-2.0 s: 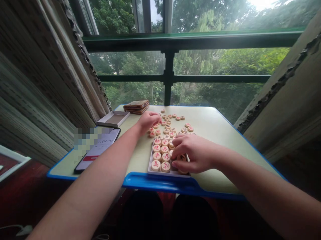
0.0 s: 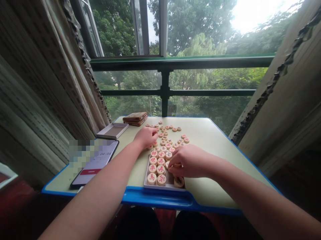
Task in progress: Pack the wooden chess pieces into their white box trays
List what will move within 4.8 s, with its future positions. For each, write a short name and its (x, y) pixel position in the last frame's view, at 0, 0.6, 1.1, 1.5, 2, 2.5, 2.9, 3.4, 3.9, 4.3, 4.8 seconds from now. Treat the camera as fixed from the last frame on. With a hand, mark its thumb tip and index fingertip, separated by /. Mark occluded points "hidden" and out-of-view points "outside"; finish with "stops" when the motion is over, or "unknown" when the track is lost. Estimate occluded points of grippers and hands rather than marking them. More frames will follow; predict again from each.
left hand: (157, 134)/(157, 138) (161, 135)/(159, 136) (164, 140)/(162, 140) (166, 143)/(165, 142) (165, 140)/(164, 139) (159, 131)/(159, 131) (157, 129)/(159, 127) (157, 131)/(159, 126) (159, 135)/(159, 135) (158, 138)/(158, 137) (158, 138)/(159, 137)
right hand: (173, 169)/(175, 173) (181, 138)/(180, 141) (182, 144)/(179, 142) (194, 141)/(200, 146) (195, 158)/(204, 164) (181, 135)/(185, 138) (176, 138)/(173, 138) (170, 130)/(168, 130) (164, 131)/(160, 130) stops

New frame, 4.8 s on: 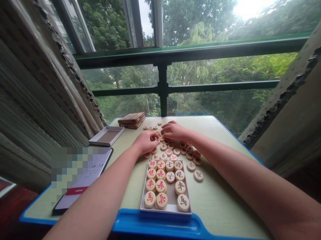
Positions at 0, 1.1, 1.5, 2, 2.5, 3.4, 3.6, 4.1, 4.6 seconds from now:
round wooden chess piece with black character: hidden (159, 132) (161, 133) (169, 140) (169, 142) (169, 175) (169, 176) (169, 177) (170, 172)
left hand: (157, 142)/(159, 140) (159, 131)/(157, 133) (162, 134)/(160, 134) (168, 142)/(166, 141) (168, 143)/(167, 143) (161, 136)/(161, 141) (160, 134)/(160, 139) (159, 135)/(160, 137) (165, 152)/(166, 149)
right hand: (164, 134)/(161, 135) (164, 131)/(161, 127) (168, 139)/(166, 130) (170, 148)/(168, 137) (170, 149)/(168, 142) (172, 180)/(166, 174) (173, 180)/(165, 174) (173, 172)/(167, 170) (179, 152)/(176, 151)

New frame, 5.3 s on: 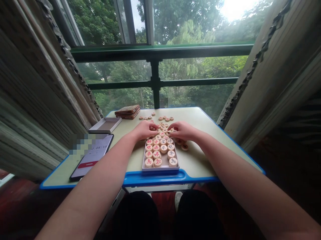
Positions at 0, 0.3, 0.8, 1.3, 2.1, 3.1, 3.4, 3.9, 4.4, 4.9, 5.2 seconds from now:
round wooden chess piece with black character: (171, 133) (172, 133) (165, 152) (165, 154) (165, 155) stops
left hand: (159, 133)/(159, 129) (159, 132)/(159, 128) (161, 131)/(159, 129) (161, 130)/(159, 130) (160, 129)/(158, 129) (158, 125)/(156, 126) (158, 128)/(157, 129) (160, 132)/(158, 130) (163, 125)/(161, 123) (162, 127)/(160, 126) (164, 127)/(161, 127)
right hand: (170, 135)/(168, 132) (169, 134)/(170, 132) (165, 157)/(166, 151) (166, 157)/(168, 154) (165, 159)/(163, 161) (167, 161)/(168, 166) (166, 153)/(167, 158) (169, 127)/(169, 132) (167, 129)/(163, 124) (164, 132)/(161, 126) (164, 132)/(163, 128)

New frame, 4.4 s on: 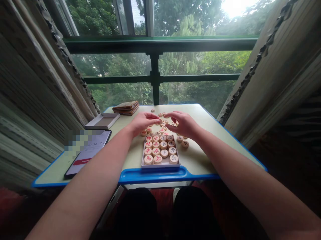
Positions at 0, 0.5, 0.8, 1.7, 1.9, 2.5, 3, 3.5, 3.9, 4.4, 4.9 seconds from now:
round wooden chess piece with black character: (159, 121) (161, 123) (162, 126) (164, 150) stops
left hand: (163, 121)/(161, 119) (163, 123)/(160, 121) (165, 123)/(162, 123) (158, 114)/(156, 118) (158, 114)/(156, 118) (160, 117)/(156, 121) (158, 118)/(155, 120) (160, 120)/(158, 122) (163, 127)/(162, 129) (164, 122)/(166, 127) (161, 112)/(163, 126)
right hand: (167, 125)/(164, 119) (164, 128)/(161, 121) (164, 128)/(164, 124) (169, 152)/(164, 147) (170, 152)/(163, 147) (165, 152)/(162, 151) (164, 158)/(167, 154) (175, 121)/(175, 122) (181, 128)/(181, 127) (172, 127)/(171, 127) (167, 126)/(164, 127)

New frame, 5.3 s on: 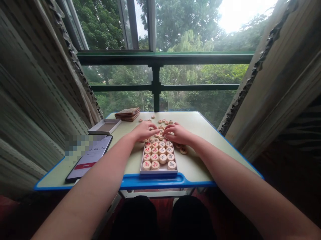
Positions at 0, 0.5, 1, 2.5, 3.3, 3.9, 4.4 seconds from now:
round wooden chess piece: hidden hidden (171, 132) (166, 165) (163, 162) (163, 162) hidden
left hand: (162, 131)/(159, 131) (160, 133)/(156, 133) (158, 135)/(155, 136) (144, 134)/(145, 129) (147, 136)/(152, 141) (154, 150)/(151, 150) (156, 154)/(154, 151)
right hand: (165, 136)/(161, 136) (167, 135)/(165, 133) (171, 132)/(169, 132) (166, 168)/(162, 165) (163, 156)/(161, 150) (162, 155)/(162, 146) (164, 153)/(162, 152)

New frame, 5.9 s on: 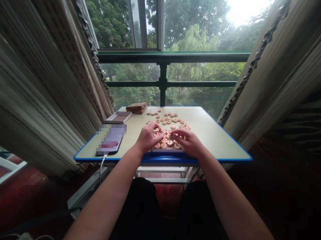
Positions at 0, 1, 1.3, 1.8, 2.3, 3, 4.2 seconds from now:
round wooden chess piece: hidden hidden hidden (164, 133) (168, 133) (171, 142) (171, 144)
left hand: (163, 133)/(159, 132) (163, 133)/(160, 130) (162, 133)/(159, 131) (167, 135)/(160, 133) (168, 135)/(160, 135) (156, 129)/(159, 129) (157, 130)/(159, 133)
right hand: (172, 136)/(169, 135) (169, 142)/(169, 144) (169, 141)/(170, 145) (170, 138)/(169, 135) (172, 136)/(169, 131) (170, 141)/(170, 138) (171, 143)/(170, 141)

